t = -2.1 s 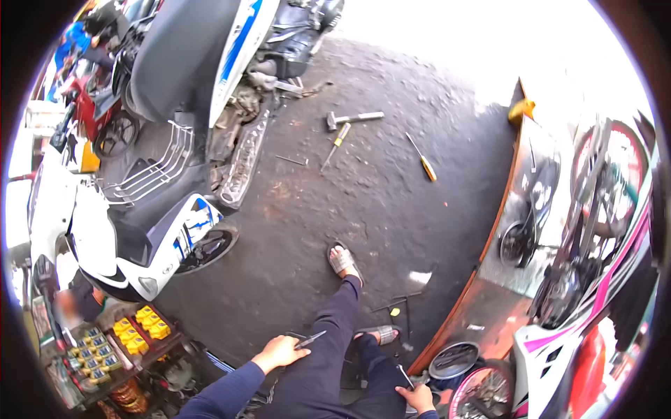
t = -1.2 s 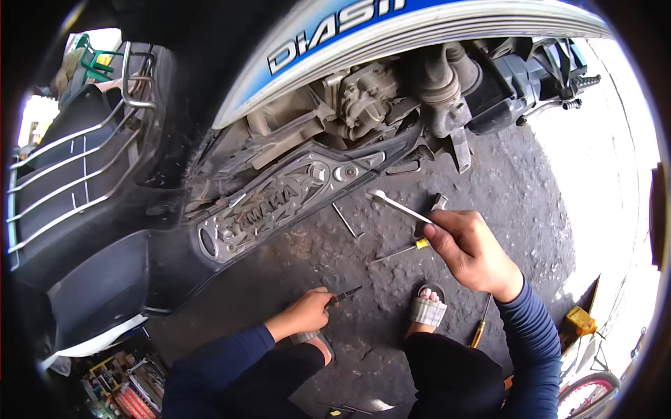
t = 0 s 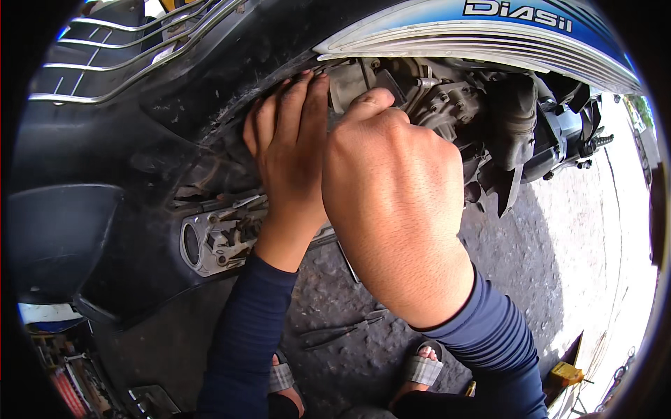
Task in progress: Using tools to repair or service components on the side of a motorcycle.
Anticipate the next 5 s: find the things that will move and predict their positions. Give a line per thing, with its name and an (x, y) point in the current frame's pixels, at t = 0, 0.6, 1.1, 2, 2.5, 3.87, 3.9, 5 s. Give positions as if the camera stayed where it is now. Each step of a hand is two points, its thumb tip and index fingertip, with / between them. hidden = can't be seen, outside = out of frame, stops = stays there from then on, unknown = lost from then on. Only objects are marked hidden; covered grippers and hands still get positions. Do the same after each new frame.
silver combination wrench: (368, 78) (369, 75) (402, 102) (445, 135) (428, 132) hidden hidden (377, 100)
left hand: (350, 128)/(325, 77) (359, 121)/(328, 77) (339, 125)/(327, 69) (381, 130)/(371, 108) (383, 120)/(372, 116) (344, 144)/(328, 128) (338, 139)/(325, 124) (360, 138)/(352, 136)
right hand: (370, 138)/(383, 129) (368, 126)/(384, 121) (405, 144)/(416, 150) (438, 176)/(443, 179) (421, 170)/(422, 175) (359, 137)/(362, 132) (350, 139)/(356, 133) (384, 155)/(391, 119)

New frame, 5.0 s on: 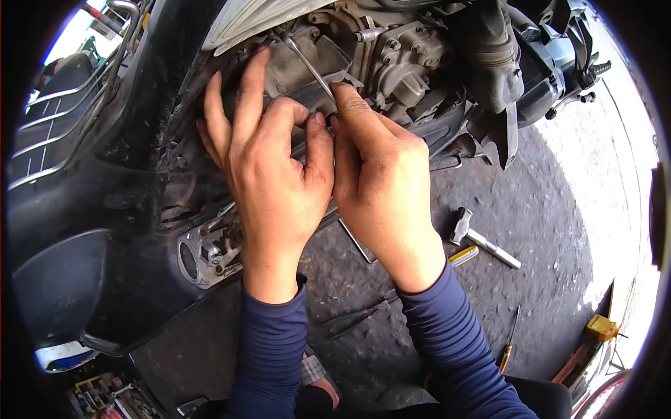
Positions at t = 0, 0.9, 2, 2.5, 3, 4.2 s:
silver combination wrench: (315, 73) (268, 74) (329, 75) (367, 93) (376, 206) hidden
left hand: (310, 118)/(299, 119) (334, 111)/(309, 68) (319, 102)/(301, 94) (322, 98)/(307, 101) (303, 100)/(289, 102) (243, 103)/(238, 76)
right hand: (340, 130)/(336, 88) (288, 133)/(296, 100) (353, 133)/(353, 93) (385, 143)/(380, 118) (418, 218)/(406, 207) (284, 38)/(296, 35)

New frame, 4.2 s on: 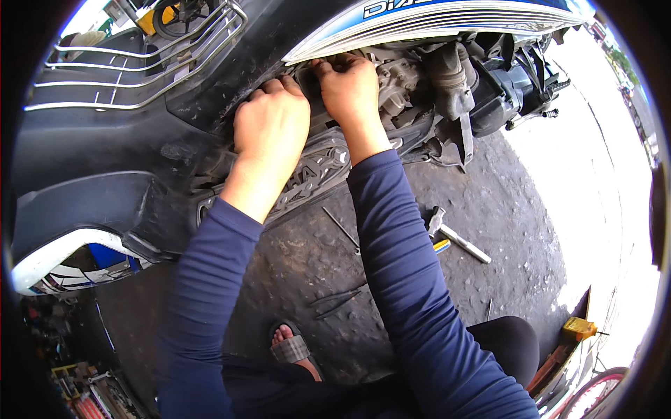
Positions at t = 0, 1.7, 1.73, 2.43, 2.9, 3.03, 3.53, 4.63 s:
left hand: (280, 100)/(278, 80) (301, 132)/(303, 79) (301, 132)/(303, 79) (301, 132)/(302, 81) (300, 137)/(301, 85) (300, 138)/(303, 84) (274, 167)/(271, 152) (251, 110)/(256, 113)
right hand: (315, 59)/(322, 57) (318, 51)/(328, 51) (318, 52)/(327, 52) (320, 48)/(326, 53) (317, 47)/(323, 55) (321, 45)/(328, 52) (321, 42)/(330, 41) (332, 45)/(331, 51)

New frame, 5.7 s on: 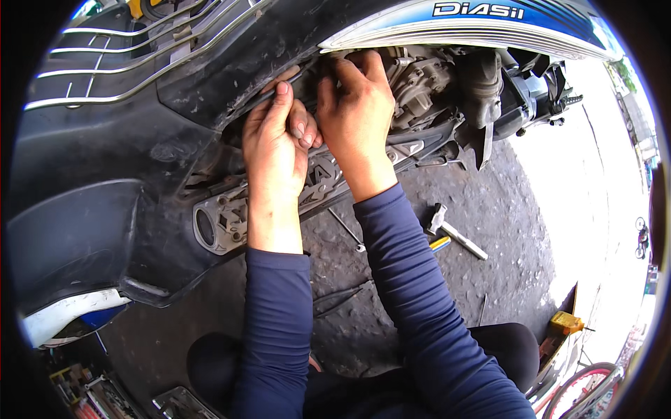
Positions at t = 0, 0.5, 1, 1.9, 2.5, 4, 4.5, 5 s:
left hand: (281, 81)/(297, 93) (275, 85)/(297, 83) (276, 90)/(302, 77) (298, 91)/(296, 60) (280, 97)/(276, 99) (291, 92)/(289, 87) (287, 94)/(287, 87) (300, 90)/(303, 71)
right hand: (327, 79)/(332, 60) (328, 86)/(330, 65) (334, 90)/(326, 72) (319, 87)/(307, 65) (303, 92)/(297, 79) (353, 27)/(364, 29) (346, 29)/(355, 32) (351, 28)/(355, 27)

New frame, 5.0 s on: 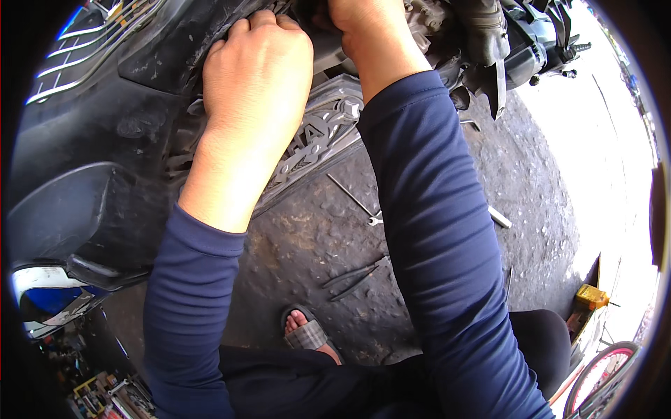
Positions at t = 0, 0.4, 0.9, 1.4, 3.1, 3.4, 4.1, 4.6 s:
black long-nose pliers: (361, 273) (361, 273) (361, 273) (391, 258) (389, 38) (393, 38) (375, 46) (386, 45)
left hand: (273, 43)/(274, 23) (271, 52)/(269, 42) (298, 71)/(288, 46) (309, 155)/(343, 175) (288, 70)/(271, 24) (268, 57)/(264, 29) (262, 72)/(270, 37) (316, 43)/(310, 16)
right hand: outside outside (352, 285)/(341, 268) (466, 251)/(450, 247) (411, 80)/(422, 85) (417, 85)/(430, 84) (403, 96)/(415, 93) (423, 97)/(429, 98)

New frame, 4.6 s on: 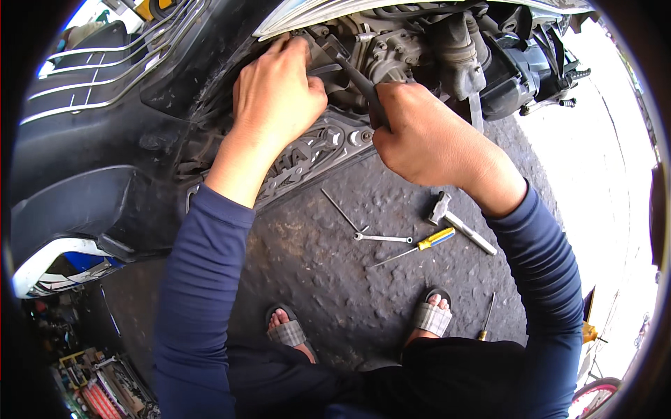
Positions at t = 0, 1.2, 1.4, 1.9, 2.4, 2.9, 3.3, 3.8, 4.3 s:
black long-nose pliers: (362, 83) (352, 93) (361, 97) (370, 86) (361, 89) (358, 92) (362, 92) (351, 77) (404, 116)
left hand: (305, 78)/(300, 53) (306, 74)/(298, 64) (314, 79)/(299, 64) (315, 85)/(301, 70) (323, 82)/(306, 66) (316, 80)/(306, 66) (310, 90)/(304, 67) (299, 98)/(289, 75) (322, 75)/(305, 59)
right hand: (386, 132)/(395, 132) (373, 141)/(381, 134) (393, 141)/(398, 135) (395, 128)/(400, 119) (392, 135)/(393, 127) (391, 140)/(391, 130) (388, 143)/(386, 131) (391, 134)/(380, 110) (458, 183)/(426, 146)

